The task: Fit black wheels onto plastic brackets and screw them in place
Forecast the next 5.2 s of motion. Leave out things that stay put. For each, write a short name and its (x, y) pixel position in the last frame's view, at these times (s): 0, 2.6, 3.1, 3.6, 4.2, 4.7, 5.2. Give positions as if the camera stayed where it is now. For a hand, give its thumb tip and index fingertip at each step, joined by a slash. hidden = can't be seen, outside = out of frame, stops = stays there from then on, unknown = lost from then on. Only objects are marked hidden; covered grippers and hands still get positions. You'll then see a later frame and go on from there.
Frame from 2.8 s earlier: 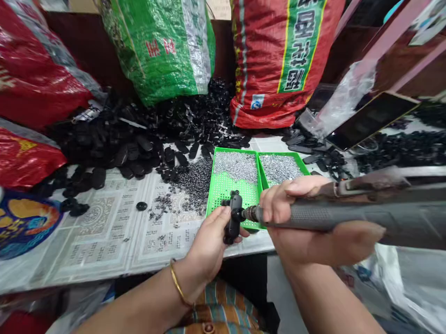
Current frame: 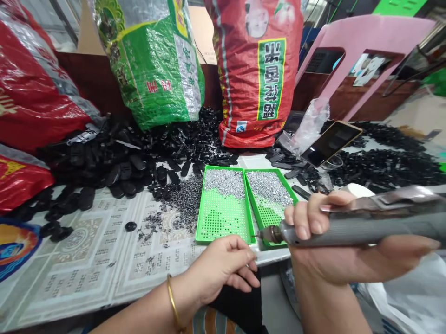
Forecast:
grey electric screwdriver: (362, 227) (293, 180) stops
black plastic bracket with knobs: hidden hidden hidden (166, 161) (128, 240) (90, 265) (95, 249)
left hand: (255, 248)/(250, 253) (162, 137)/(167, 144) (175, 146)/(176, 150) (158, 176)/(164, 183) (112, 235)/(117, 223) (97, 247)/(109, 251) (105, 239)/(114, 239)

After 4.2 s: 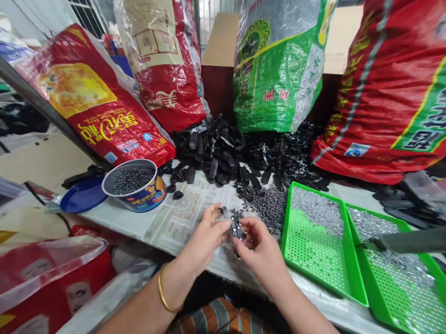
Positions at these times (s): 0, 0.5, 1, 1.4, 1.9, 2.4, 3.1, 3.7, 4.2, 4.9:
black plastic bracket with knobs: (236, 229) (204, 233) (208, 223) (220, 218) (236, 232) (231, 233) (232, 242) (234, 246) (227, 227) (219, 229)
left hand: (230, 220)/(226, 210) (212, 223)/(214, 229) (219, 219)/(218, 220) (235, 225)/(229, 220) (245, 246)/(246, 233) (231, 221)/(229, 218) (233, 230)/(233, 228) (236, 231)/(237, 233) (231, 228)/(231, 225) (225, 227)/(226, 226)
right hand: (235, 242)/(237, 225) (245, 201)/(243, 206) (246, 203)/(244, 204) (233, 224)/(233, 225) (241, 221)/(241, 225) (237, 231)/(237, 236) (235, 224)/(240, 232) (238, 227)/(242, 233) (232, 239)/(234, 246) (251, 214)/(247, 215)

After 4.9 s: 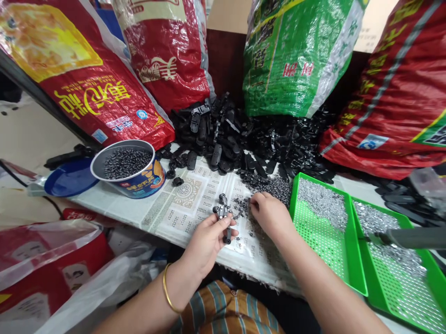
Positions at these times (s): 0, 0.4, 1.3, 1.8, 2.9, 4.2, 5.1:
black plastic bracket with knobs: (224, 219) (228, 216) (242, 206) (240, 203) (238, 203) (239, 205) (258, 218)
left hand: (231, 218)/(231, 216) (235, 217)/(235, 216) (253, 207)/(249, 206) (254, 208)/(249, 205) (243, 206)/(244, 202) (248, 216)/(247, 210) (222, 170)/(222, 168)
right hand: (256, 205)/(252, 205) (261, 206)/(262, 207) (266, 213)/(265, 214) (256, 211)/(256, 215) (247, 210)/(251, 219) (249, 216)/(251, 222) (253, 205)/(249, 205)

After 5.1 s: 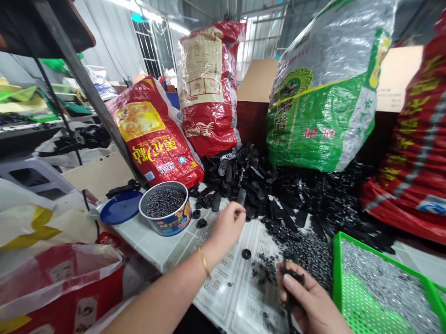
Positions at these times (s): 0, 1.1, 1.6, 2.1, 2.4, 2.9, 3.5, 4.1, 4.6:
black plastic bracket with knobs: (289, 292) (287, 311) (295, 316) (297, 317) (294, 315) (288, 330) (284, 310) (282, 309) (279, 303)
black oblong plastic cover: hidden (248, 285) (255, 300) (266, 292) (264, 282) (273, 298) (263, 294) (265, 293) (266, 291)
left hand: (245, 219)/(246, 217) (268, 277)/(259, 256) (264, 285)/(258, 255) (280, 302)/(270, 279) (265, 290)/(264, 265) (273, 311)/(278, 283) (267, 289)/(267, 280) (271, 292)/(268, 276) (269, 281)/(270, 272)
right hand: (282, 273)/(277, 271) (276, 285)/(275, 286) (283, 287)/(278, 288) (287, 291)/(283, 291) (286, 285)/(281, 284) (277, 290)/(276, 292) (272, 280)/(271, 283) (273, 280)/(273, 281) (271, 278)/(275, 277)

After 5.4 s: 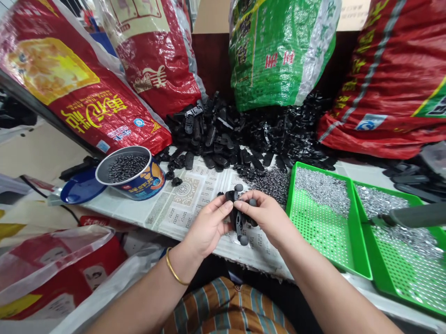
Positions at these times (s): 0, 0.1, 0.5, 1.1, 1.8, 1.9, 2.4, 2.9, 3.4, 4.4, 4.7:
black plastic bracket with knobs: (240, 216) (241, 216) (235, 210) (232, 209) (239, 212) (238, 213) (239, 216) (232, 218) (223, 214) (231, 211) (222, 200)
black oblong plastic cover: (232, 210) (232, 210) (226, 202) (224, 203) (231, 210) (232, 212) (235, 214) (228, 212) (218, 209) (225, 204) (217, 198)
black oblong plastic cover: hidden hidden hidden hidden hidden hidden hidden (256, 157) (251, 154) (242, 196) (233, 203)
left hand: (234, 203)/(237, 195) (234, 204)/(238, 195) (240, 210)/(235, 195) (237, 211)/(229, 191) (239, 212)/(233, 190) (234, 209)/(234, 192) (238, 212)/(237, 194) (237, 220)/(229, 197) (229, 212)/(219, 199) (234, 204)/(223, 188) (226, 197)/(213, 185)
right hand: (235, 202)/(240, 202) (235, 202)/(240, 202) (238, 203)/(241, 197) (237, 205)/(239, 204) (238, 207)/(245, 209) (238, 207)/(245, 210) (238, 209)/(247, 212) (237, 210)/(228, 200) (256, 162)/(261, 162) (251, 193)/(250, 189) (252, 203)/(255, 201)

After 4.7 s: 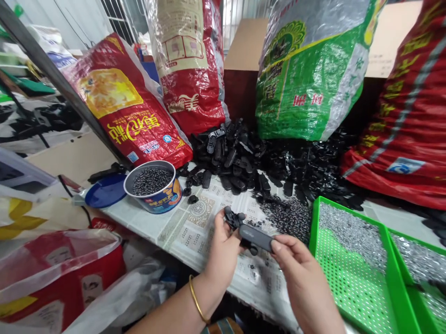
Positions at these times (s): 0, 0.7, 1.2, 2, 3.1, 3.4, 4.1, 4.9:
black plastic bracket with knobs: (240, 229) (242, 225) (244, 229) (257, 232) (258, 238) (261, 242) (272, 253) (277, 258)
black oblong plastic cover: (235, 225) (236, 223) (238, 226) (253, 237) (258, 251) (261, 255) (272, 266) (277, 271)
black oblong plastic cover: (256, 238) (242, 231) (243, 236) (254, 231) (263, 246) (267, 249) (276, 261) (286, 265)
right hand: (275, 240)/(276, 236) (254, 237)/(258, 237) (255, 238)/(258, 243) (270, 231)/(263, 233) (273, 256)/(275, 249) (277, 257)/(278, 254) (291, 265)/(286, 259) (297, 272)/(296, 269)

